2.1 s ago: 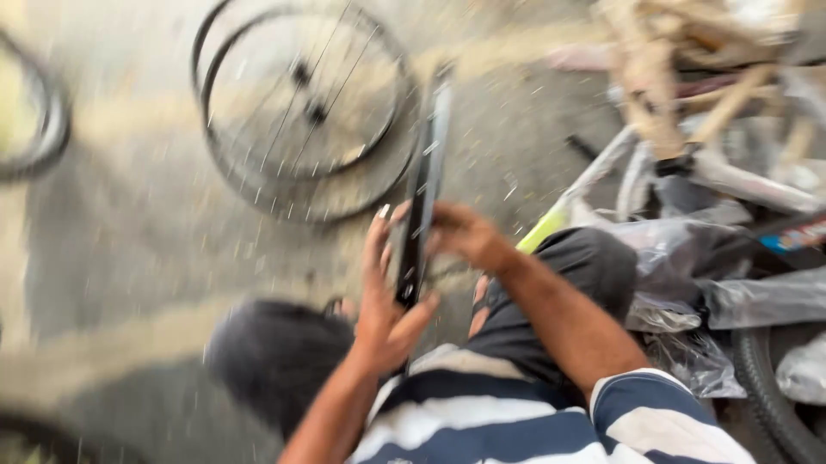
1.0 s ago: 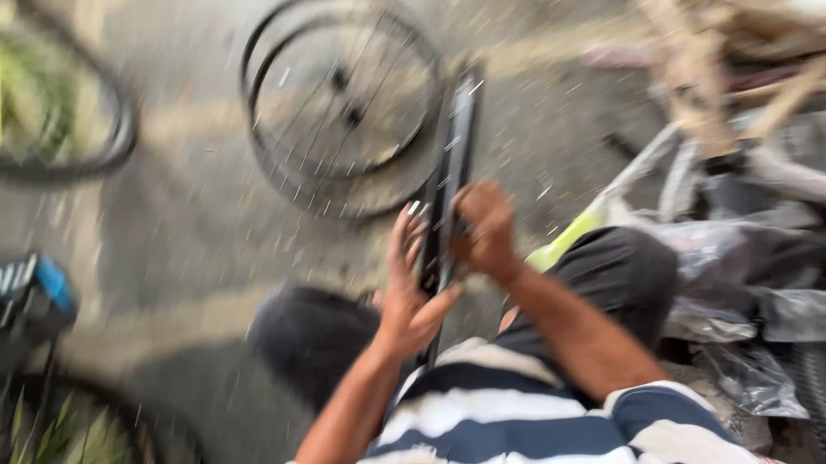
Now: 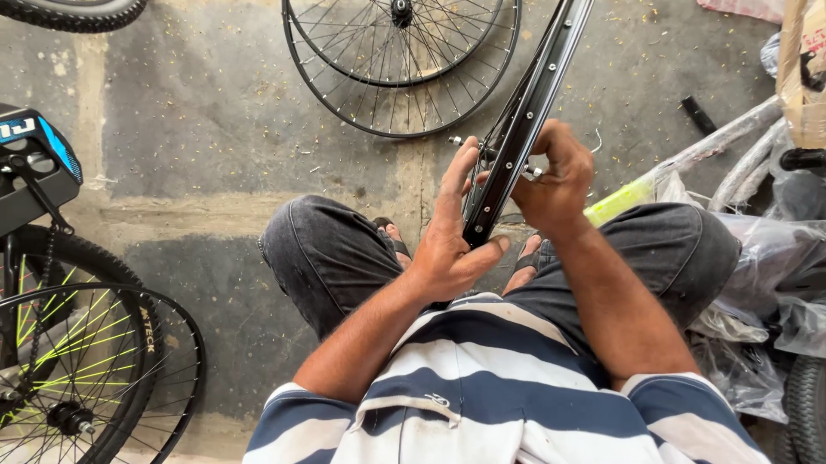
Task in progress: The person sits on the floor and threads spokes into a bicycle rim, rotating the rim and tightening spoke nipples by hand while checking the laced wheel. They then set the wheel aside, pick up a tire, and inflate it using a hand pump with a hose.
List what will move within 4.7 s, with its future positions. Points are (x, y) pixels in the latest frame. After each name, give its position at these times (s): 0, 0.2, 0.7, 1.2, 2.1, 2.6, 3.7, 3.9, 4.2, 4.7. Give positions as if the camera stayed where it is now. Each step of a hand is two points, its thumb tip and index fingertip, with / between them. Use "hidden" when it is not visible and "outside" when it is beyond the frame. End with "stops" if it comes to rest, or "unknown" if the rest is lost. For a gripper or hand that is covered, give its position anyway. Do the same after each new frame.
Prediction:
black spoked bicycle wheel: (508, 156) (516, 155) (572, 128) (601, 113) (525, 163) (472, 177) (477, 180) (475, 174) (474, 180) (468, 179)
small metal spoke wrench: hidden hidden (814, 121) outside (642, 114) (473, 213) (474, 187) (469, 173) (460, 178) (486, 186)
left hand: (500, 241)/(472, 148) (502, 242)/(479, 149) (601, 121)/(597, 57) outside (495, 245)/(476, 172) (455, 233)/(456, 162) (470, 229)/(439, 133) (474, 227)/(444, 142) (470, 229)/(439, 148) (475, 235)/(443, 146)
right hand: (485, 172)/(508, 147) (534, 170)/(522, 152) outside outside (648, 119)/(649, 110) (469, 217)/(476, 199) (443, 182)/(460, 159) (453, 184)/(452, 163) (445, 194)/(432, 166) (466, 198)/(472, 179)

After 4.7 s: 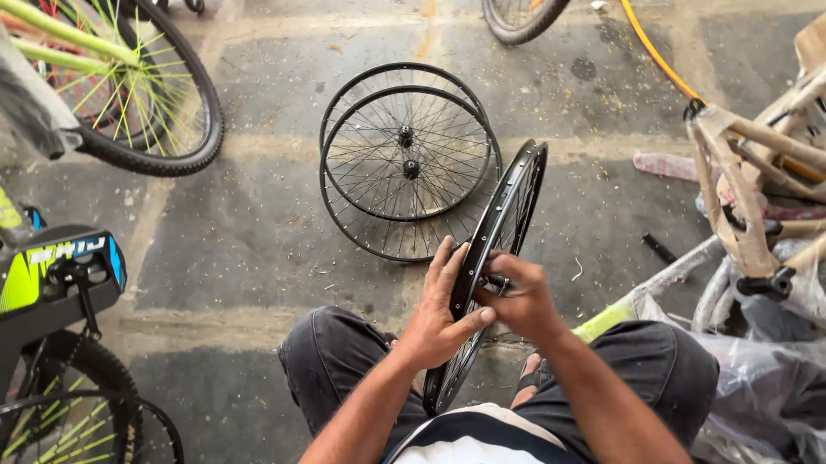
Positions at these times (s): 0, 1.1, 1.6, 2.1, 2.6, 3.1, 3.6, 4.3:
black spoked bicycle wheel: (483, 273) (483, 271) (493, 281) (490, 281) (508, 272) (495, 285) (495, 278) (479, 275)
left hand: (492, 317)/(462, 245) (496, 328)/(467, 257) (503, 335)/(476, 263) (488, 323)/(467, 256) (484, 316)/(460, 253) (475, 317)/(452, 256) (494, 325)/(471, 258) (488, 326)/(436, 250)
right hand: (480, 293)/(485, 276) (491, 296)/(476, 271) (482, 295)/(500, 288) (473, 306)/(473, 277) (461, 288)/(468, 274) (468, 299)/(453, 270) (477, 294)/(492, 286) (469, 279)/(489, 273)

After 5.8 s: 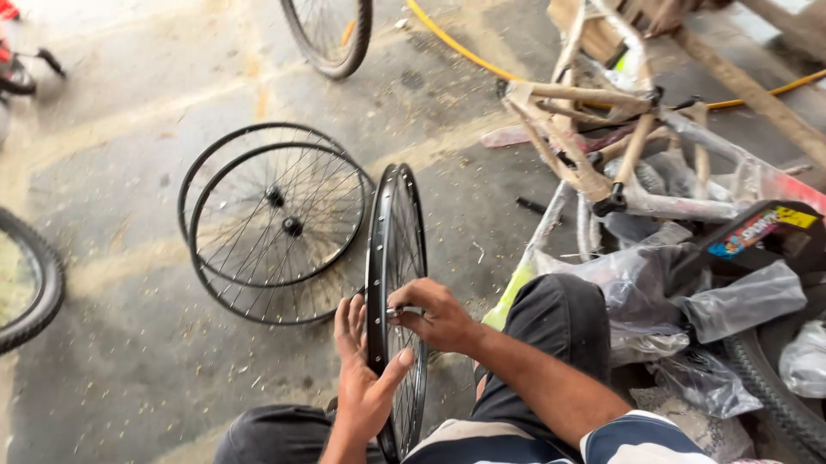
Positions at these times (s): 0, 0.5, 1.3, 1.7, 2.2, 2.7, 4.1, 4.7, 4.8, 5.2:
black spoked bicycle wheel: (396, 309) (402, 309) (397, 316) (394, 311) (392, 312) (389, 303) (401, 328) stops
small metal spoke wrench: (408, 311) (410, 314) hidden hidden (423, 315) hidden hidden (424, 333) (424, 335) (425, 340)
left hand: (408, 350)/(345, 299) (418, 355)/(357, 301) (421, 366)/(353, 309) (420, 367)/(356, 309) (419, 367)/(352, 311) (402, 306)/(354, 246) (386, 334)/(399, 316) (392, 325)/(410, 315) (391, 328)/(406, 316) (396, 328)/(423, 322)
right hand: (395, 321)/(397, 304) (398, 330)/(396, 306) (410, 314)/(389, 305) (408, 334)/(390, 304) (401, 320)/(401, 309) (418, 305)/(408, 299) (394, 344)/(391, 318) (386, 343)/(392, 320) (381, 334)/(401, 322) (406, 357)/(381, 319)

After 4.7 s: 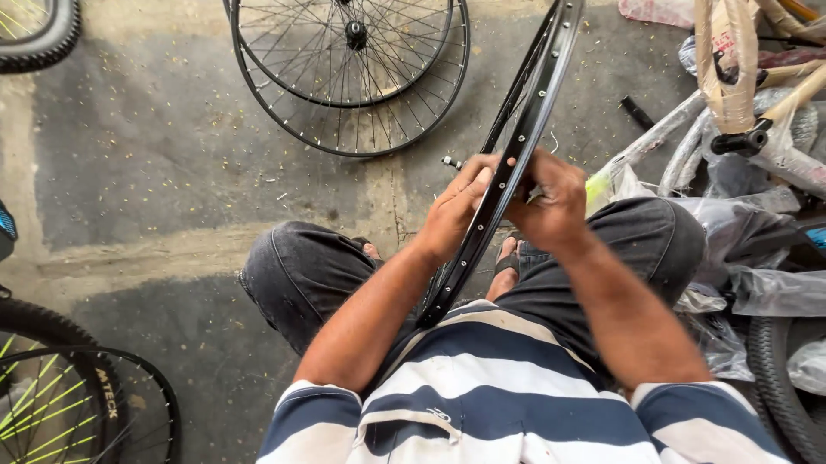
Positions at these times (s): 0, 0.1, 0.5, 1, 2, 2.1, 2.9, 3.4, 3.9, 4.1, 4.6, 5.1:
black spoked bicycle wheel: (501, 174) (503, 176) (497, 178) (501, 179) (496, 178) (493, 174) (497, 182) (493, 181) (502, 161) (512, 155) (521, 149) (498, 156)
left hand: (486, 174)/(506, 171) (485, 177)/(504, 170) (492, 178)/(519, 184) (482, 191)/(509, 182) (482, 170)/(515, 181) (479, 168)/(502, 173) (491, 264)/(482, 176) (495, 257)/(465, 180) (522, 221)/(483, 129) (535, 226)/(502, 134) (536, 222)/(503, 134) (518, 221)/(482, 136)
right hand: (483, 190)/(505, 166) (481, 178)/(514, 172) (501, 213)/(494, 160) (486, 192)/(505, 169) (501, 211)/(485, 170) (493, 205)/(484, 170) (521, 176)/(540, 143) (530, 148)/(504, 133) (505, 172)/(513, 149) (540, 163)/(511, 131) (501, 166)/(494, 142) (508, 174)/(488, 146)

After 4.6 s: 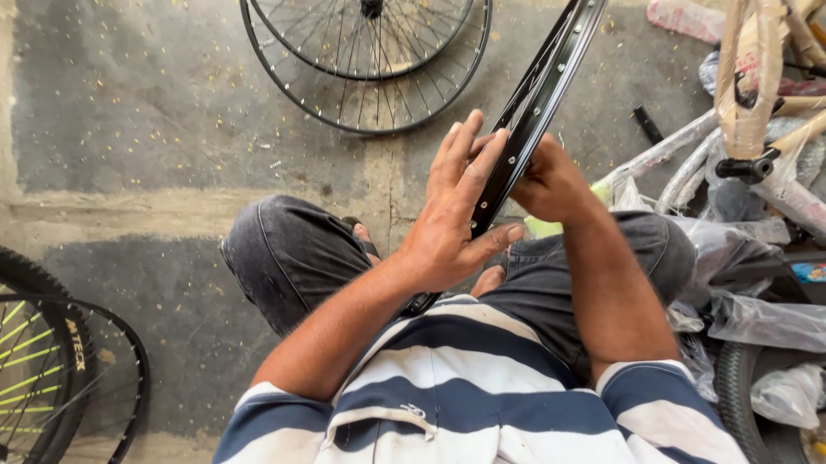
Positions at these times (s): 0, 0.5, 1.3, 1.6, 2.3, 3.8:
black spoked bicycle wheel: (514, 152) (489, 156) (513, 149) (511, 150) (502, 160) (492, 165)
left hand: (519, 231)/(496, 134) (500, 227)/(473, 133) (517, 244)/(500, 154) (511, 244)/(492, 153) (506, 243)/(484, 152) (501, 236)/(470, 145)
right hand: (492, 166)/(488, 139) (498, 176)/(482, 143) (534, 184)/(502, 148) (505, 196)/(512, 159) (503, 186)/(511, 160) (489, 169)/(503, 159)

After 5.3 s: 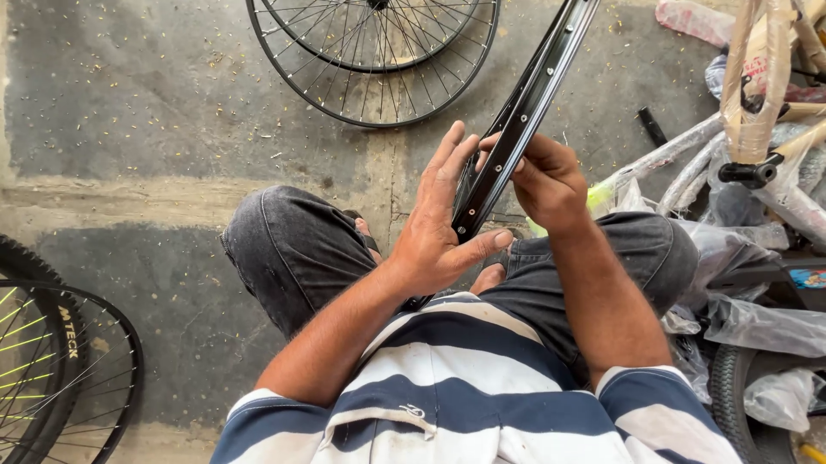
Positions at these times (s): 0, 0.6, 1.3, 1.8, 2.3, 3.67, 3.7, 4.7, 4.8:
black spoked bicycle wheel: (506, 157) (505, 152) (497, 160) (502, 168) (499, 177) (484, 176) (484, 174) (487, 174) (495, 174)
left hand: (508, 241)/(467, 137) (505, 238)/(465, 138) (515, 223)/(481, 118) (474, 251)/(466, 176) (458, 250)/(451, 179) (458, 162)/(480, 153) (458, 165)/(480, 153) (467, 181)/(485, 168) (470, 182)/(489, 166)
right hand: (513, 162)/(492, 140) (504, 183)/(489, 136) (506, 177)/(505, 152) (502, 166)/(498, 156) (499, 160)/(486, 151) (473, 167)/(497, 169) (474, 165)/(498, 171) (477, 207)/(484, 178) (481, 191)/(495, 185)

